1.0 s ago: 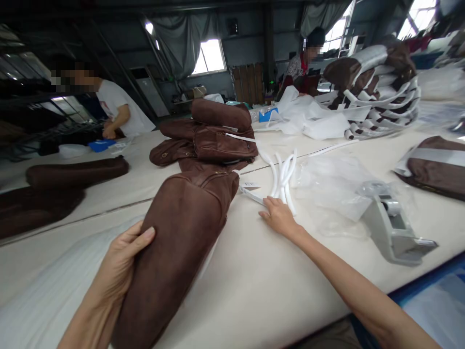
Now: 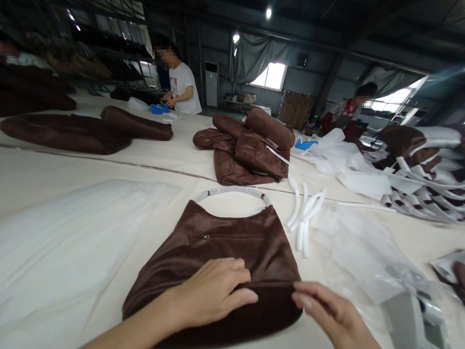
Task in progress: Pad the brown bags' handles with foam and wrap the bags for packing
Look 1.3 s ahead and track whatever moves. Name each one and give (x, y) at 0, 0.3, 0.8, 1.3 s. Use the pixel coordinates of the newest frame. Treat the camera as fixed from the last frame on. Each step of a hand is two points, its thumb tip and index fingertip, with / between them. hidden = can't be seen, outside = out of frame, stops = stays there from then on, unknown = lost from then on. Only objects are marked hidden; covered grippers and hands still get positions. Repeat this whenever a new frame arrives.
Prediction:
left hand: (254, 293)/(239, 298) (247, 227)/(244, 232) (254, 202)/(267, 200) (255, 199)/(250, 206)
right hand: (301, 275)/(292, 267) (271, 209)/(276, 217) (273, 207)/(273, 209) (274, 208)/(274, 208)

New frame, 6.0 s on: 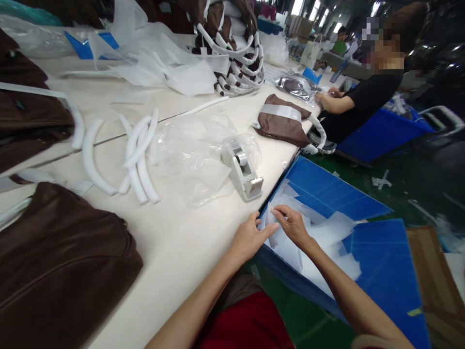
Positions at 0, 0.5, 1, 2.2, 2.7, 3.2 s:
brown leather handbag: (58, 267) (58, 267) (58, 267) (58, 267) (58, 267) (20, 335)
long white foam strip: (272, 218) (270, 223) (271, 224) (284, 207) (239, 245) (166, 308)
left hand: (274, 226)/(262, 216) (270, 217)/(272, 221) (272, 226)/(267, 212) (272, 235)/(275, 236) outside/(136, 337) unknown
right hand: (273, 211)/(272, 213) (281, 242)/(285, 234) (284, 238)/(286, 242) (321, 234)/(300, 222) unknown

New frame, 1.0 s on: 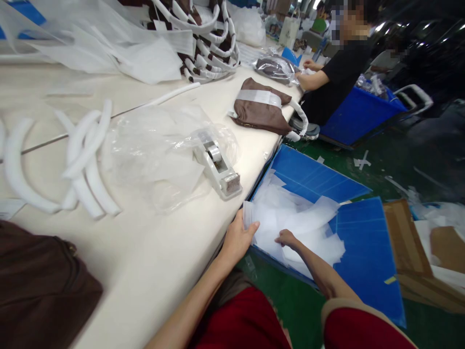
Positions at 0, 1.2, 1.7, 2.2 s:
brown leather handbag: (40, 289) (40, 289) (40, 289) outside
long white foam strip: (254, 221) (263, 204) (214, 255) (124, 347)
left hand: (255, 223)/(250, 209) (247, 241)/(252, 241) outside unknown
right hand: (272, 230)/(274, 233) (303, 228)/(284, 216) unknown

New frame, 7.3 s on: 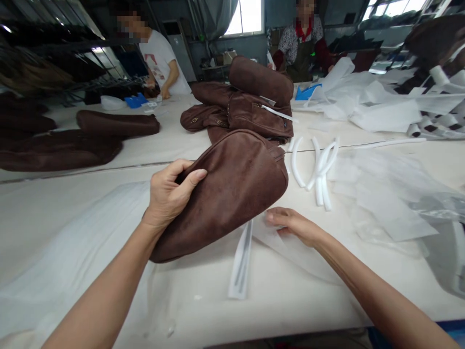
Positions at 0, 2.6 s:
brown leather handbag: (224, 192) (255, 237)
long white foam strip: (291, 247) (292, 329)
left hand: (204, 173)/(199, 176) (234, 180)/(239, 180)
right hand: (265, 217)/(262, 217) (303, 268)/(295, 244)

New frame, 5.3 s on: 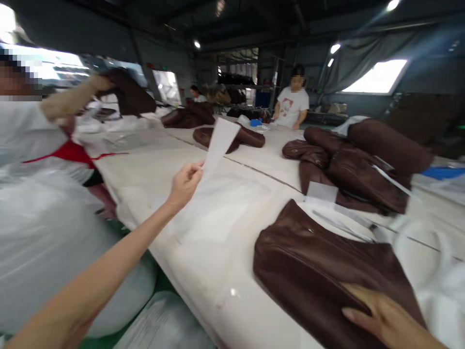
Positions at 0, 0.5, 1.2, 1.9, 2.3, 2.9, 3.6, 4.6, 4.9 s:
brown leather handbag: (327, 276) (328, 253) (331, 254) (332, 247) (323, 247) (342, 262) (336, 260) (336, 275) (329, 274)
wide white foam sheet: (217, 155) (338, 313) (330, 307) (353, 305) (338, 303) (334, 317) (334, 319) (323, 329) (346, 348)
white foam tube: (400, 225) (400, 225) (400, 225) (415, 232) (455, 203) (311, 295) (326, 296) (268, 265) (254, 258)
left hand: (201, 173)/(204, 174) (327, 344)/(323, 346) (325, 282)/(340, 275) (317, 265)/(313, 263) (309, 262)/(307, 256) (317, 276)/(318, 268) (309, 286)/(310, 279) (322, 284)/(314, 278) (331, 329)/(350, 299)
right hand: (343, 300)/(331, 283) (374, 321)/(363, 312) (354, 314)/(358, 301) (410, 240)/(409, 245) (437, 230)/(419, 233) (381, 346)/(366, 333) (381, 337)/(374, 287) outside/(348, 336) outside/(351, 348)

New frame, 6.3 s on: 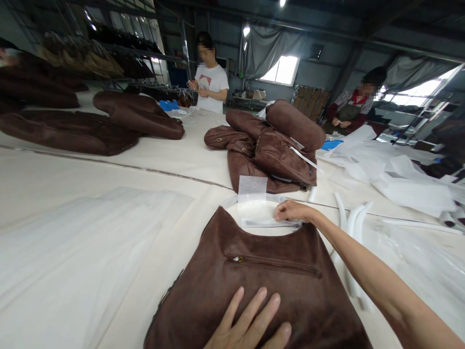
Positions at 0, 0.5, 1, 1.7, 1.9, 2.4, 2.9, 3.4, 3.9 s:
brown leather handbag: (251, 289) (251, 291) (255, 293) (271, 326) (273, 315) (275, 318) (274, 311) (278, 316) (275, 311)
long white foam strip: (252, 190) (252, 193) (261, 201) (279, 325) (281, 331) (288, 345) (294, 342) (297, 346) outside
left hand: (271, 348)/(289, 329) (272, 347)/(288, 327) outside/(288, 329) (256, 341)/(252, 315) (255, 330)/(268, 305) outside/(276, 317) outside/(281, 321) outside/(282, 326) outside/(282, 342)
right hand: (273, 222)/(276, 220) (259, 209)/(266, 208) (271, 202)/(273, 198) (293, 329)/(275, 319) (291, 327)/(275, 316) outside outside unknown

